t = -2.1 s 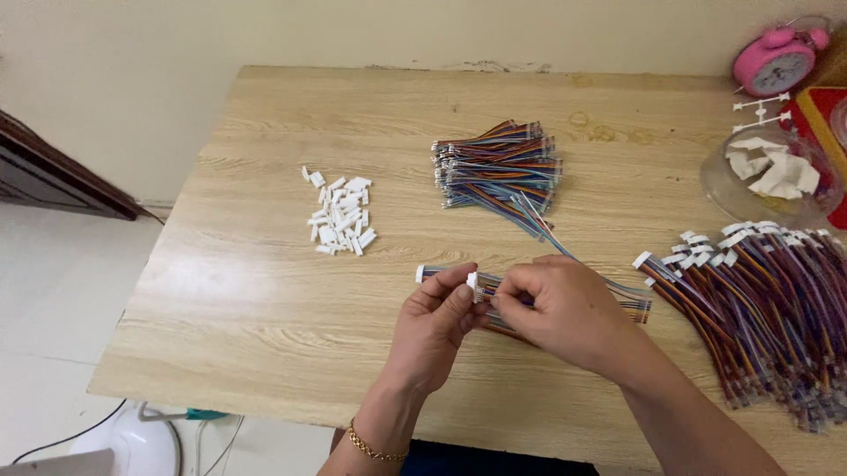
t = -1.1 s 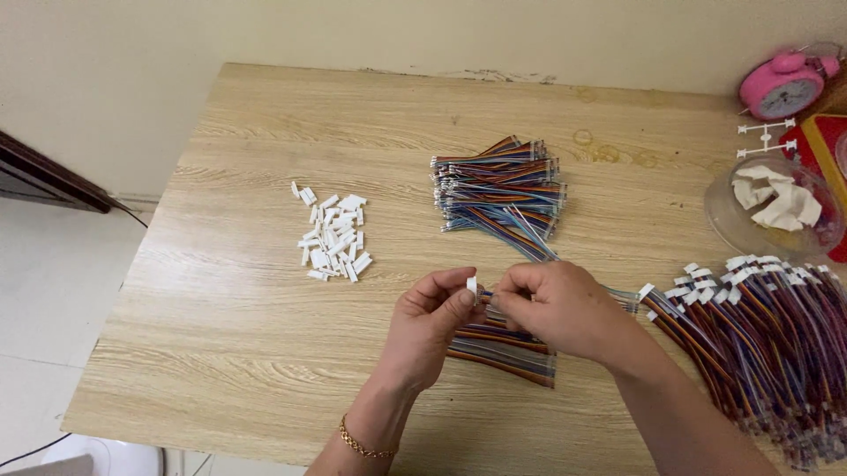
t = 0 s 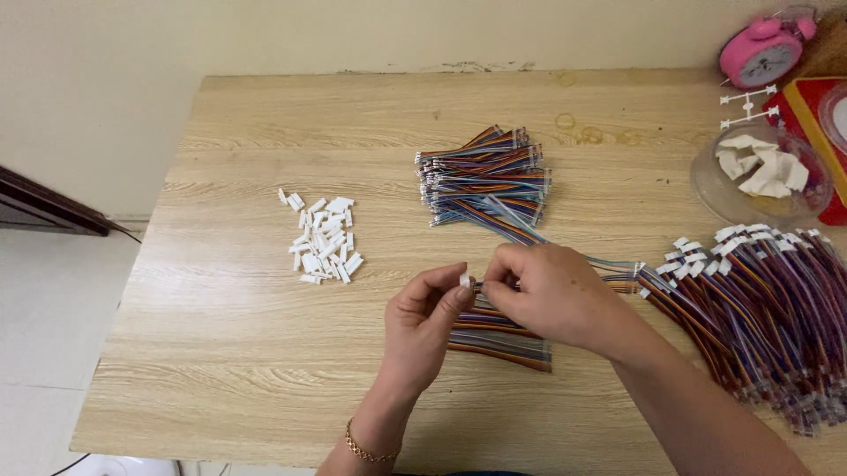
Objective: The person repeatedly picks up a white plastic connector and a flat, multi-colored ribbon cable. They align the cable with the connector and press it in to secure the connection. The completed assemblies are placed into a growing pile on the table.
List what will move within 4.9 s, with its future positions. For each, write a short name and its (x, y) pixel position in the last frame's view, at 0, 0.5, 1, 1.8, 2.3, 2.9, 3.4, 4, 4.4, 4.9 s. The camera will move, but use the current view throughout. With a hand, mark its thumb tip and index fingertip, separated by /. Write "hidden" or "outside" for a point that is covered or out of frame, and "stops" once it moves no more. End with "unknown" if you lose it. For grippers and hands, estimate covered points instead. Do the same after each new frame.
multi-colored ribbon cable: (556, 279) (549, 279) (548, 280) (544, 278) (540, 284) (538, 283) (541, 285) (546, 277) (545, 286) (539, 292)
right hand: (488, 289)/(495, 287) (481, 284)/(486, 281) (479, 283)/(490, 285) (482, 291)/(491, 295) (476, 299)/(481, 303) (480, 302)/(486, 303) (478, 291)/(482, 298) (478, 289)/(486, 290) (477, 296)/(480, 291) (474, 295)/(478, 298)

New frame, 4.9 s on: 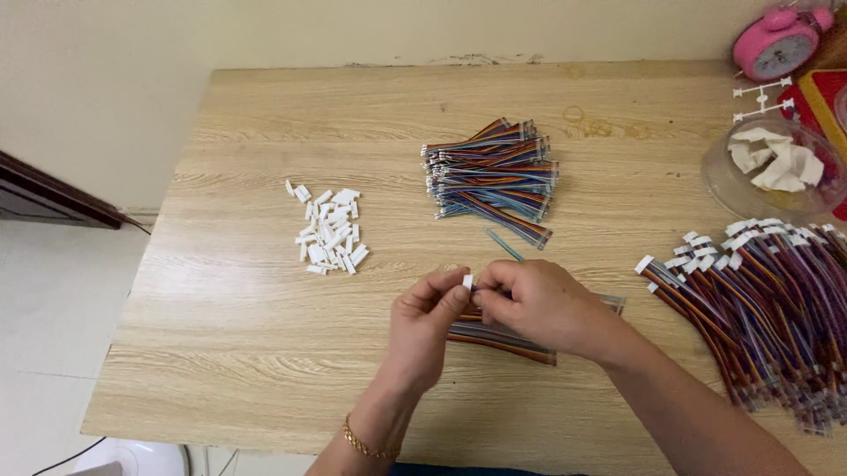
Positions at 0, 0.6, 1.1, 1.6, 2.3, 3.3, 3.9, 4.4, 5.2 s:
white plastic connector: (467, 283) (421, 271) hidden hidden hidden hidden (461, 304) (464, 299) (460, 289)
multi-colored ribbon cable: (545, 296) (488, 280) (497, 282) (480, 280) (500, 290) (512, 290) (536, 302) stops
left hand: (463, 292)/(465, 277) (415, 276)/(415, 257) (476, 286)/(468, 278) (498, 285)/(500, 283) (454, 271)/(454, 276) (464, 274)/(473, 276) (456, 275)/(464, 268) (461, 286)/(472, 293) (451, 274)/(466, 287)
right hand: (480, 299)/(484, 302) (536, 277)/(530, 272) (521, 271)/(517, 277) (512, 284)/(510, 288) (537, 293)/(546, 297) (491, 280)/(500, 292) (490, 284)/(492, 287) (491, 282)/(493, 287) (486, 292)/(493, 294)

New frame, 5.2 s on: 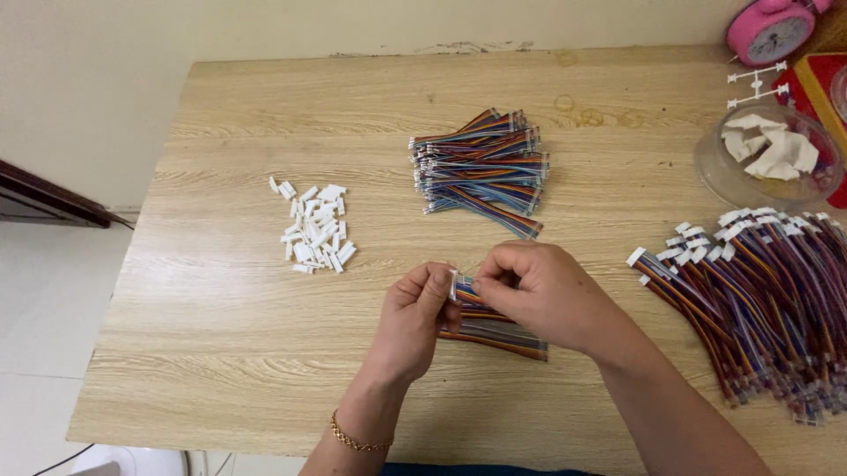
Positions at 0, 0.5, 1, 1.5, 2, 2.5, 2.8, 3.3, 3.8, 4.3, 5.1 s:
white plastic connector: (453, 286) (457, 284) (460, 286) (464, 287) (467, 292) (466, 291) (462, 294) (455, 295) (429, 289) (419, 288) (419, 288)
multi-colored ribbon cable: (529, 297) (533, 297) (541, 297) (544, 294) (547, 295) (546, 295) (542, 297) (532, 301) (491, 293) (508, 304) (508, 304)
left hand: (443, 270)/(459, 283) (447, 269)/(461, 287) (451, 271)/(466, 284) (456, 277)/(468, 280) (462, 284)/(474, 287) (460, 281)/(471, 289) (456, 284)/(465, 289) (451, 288)/(458, 291) (423, 277)/(432, 284) (469, 305)/(437, 280) (505, 302)/(487, 289)
right hand: (479, 288)/(486, 290) (480, 285)/(491, 288) (479, 290)/(489, 290) (484, 291)/(491, 288) (487, 290)/(496, 285) (482, 288)/(492, 284) (477, 293)/(483, 292) (466, 298)/(476, 295) (501, 255)/(507, 254) (514, 244)/(539, 226) (569, 230)/(570, 221)

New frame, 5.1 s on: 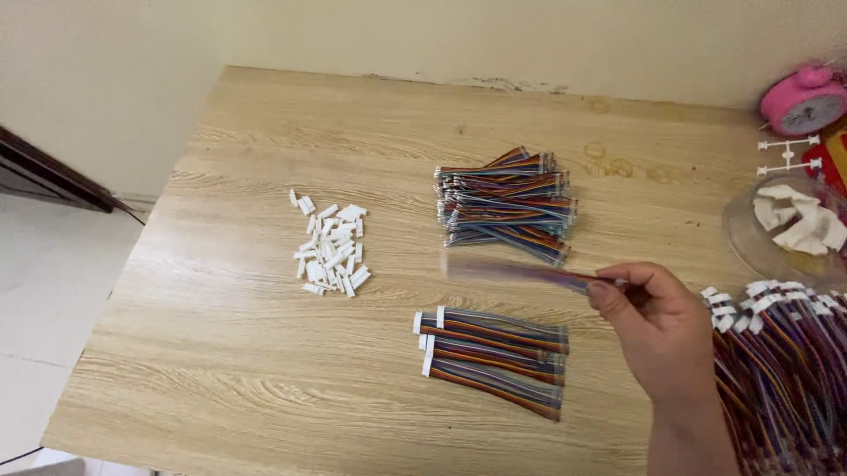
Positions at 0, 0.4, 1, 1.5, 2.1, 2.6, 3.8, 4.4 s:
multi-colored ribbon cable: (529, 272) (471, 307) (443, 383) (529, 333) (593, 324) (589, 325) (514, 318) (531, 318)
left hand: (556, 393)/(529, 366) (513, 379)/(502, 355) (476, 348)/(494, 332) (538, 362)/(545, 326) (617, 352)/(620, 363) (512, 299)/(518, 313) (466, 293)/(473, 302) (452, 293)/(470, 294)
right hand: (597, 287)/(598, 277) (557, 314)/(551, 301) (506, 432)/(517, 351) (575, 389)/(555, 362) (634, 365)/(606, 363) (643, 354)/(620, 358) (478, 304)/(467, 306) (487, 309)/(487, 318)

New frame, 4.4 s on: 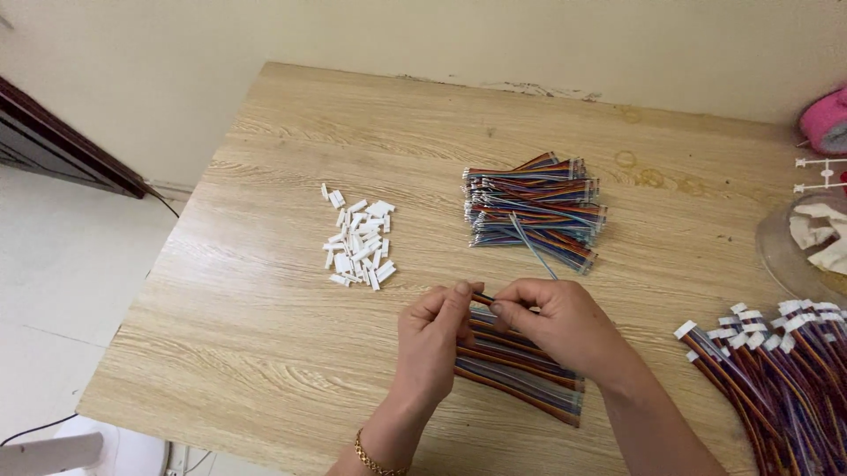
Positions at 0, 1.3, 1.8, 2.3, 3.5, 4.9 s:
left hand: (463, 287)/(481, 290) (481, 298)/(489, 298) (481, 297)/(489, 298) (480, 298)/(490, 298) (477, 300)/(484, 299) (469, 297)/(486, 295)

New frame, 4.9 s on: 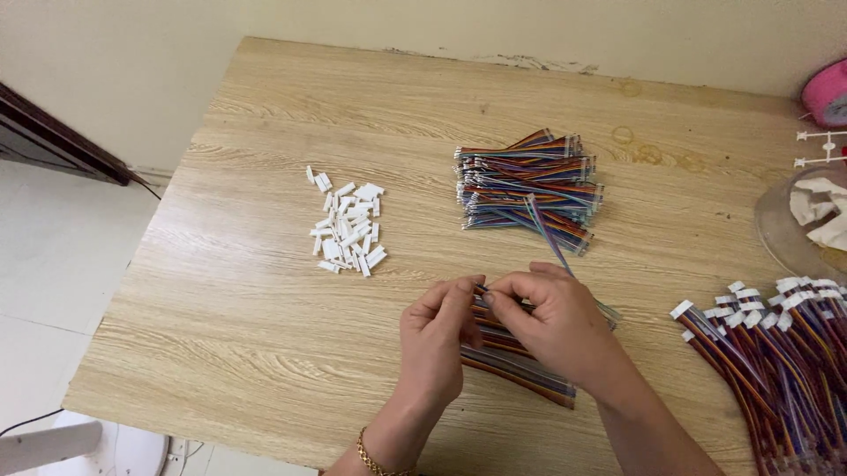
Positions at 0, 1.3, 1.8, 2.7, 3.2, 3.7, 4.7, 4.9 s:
white plastic connector: hidden hidden (350, 253) (477, 298) (462, 293) stops
left hand: (463, 284)/(481, 281) (419, 272)/(418, 251) (377, 256)/(369, 252) (466, 299)/(468, 291) (452, 291)/(461, 276) (447, 289)/(462, 272) (452, 294)/(463, 276) (455, 296)/(463, 277)
right hand: (492, 295)/(493, 296) (490, 288)/(492, 302) (491, 291)/(490, 305) (492, 291)/(483, 299) (494, 297)/(486, 308) (489, 310)/(496, 321) (488, 312)/(503, 323) (489, 313)/(507, 323)

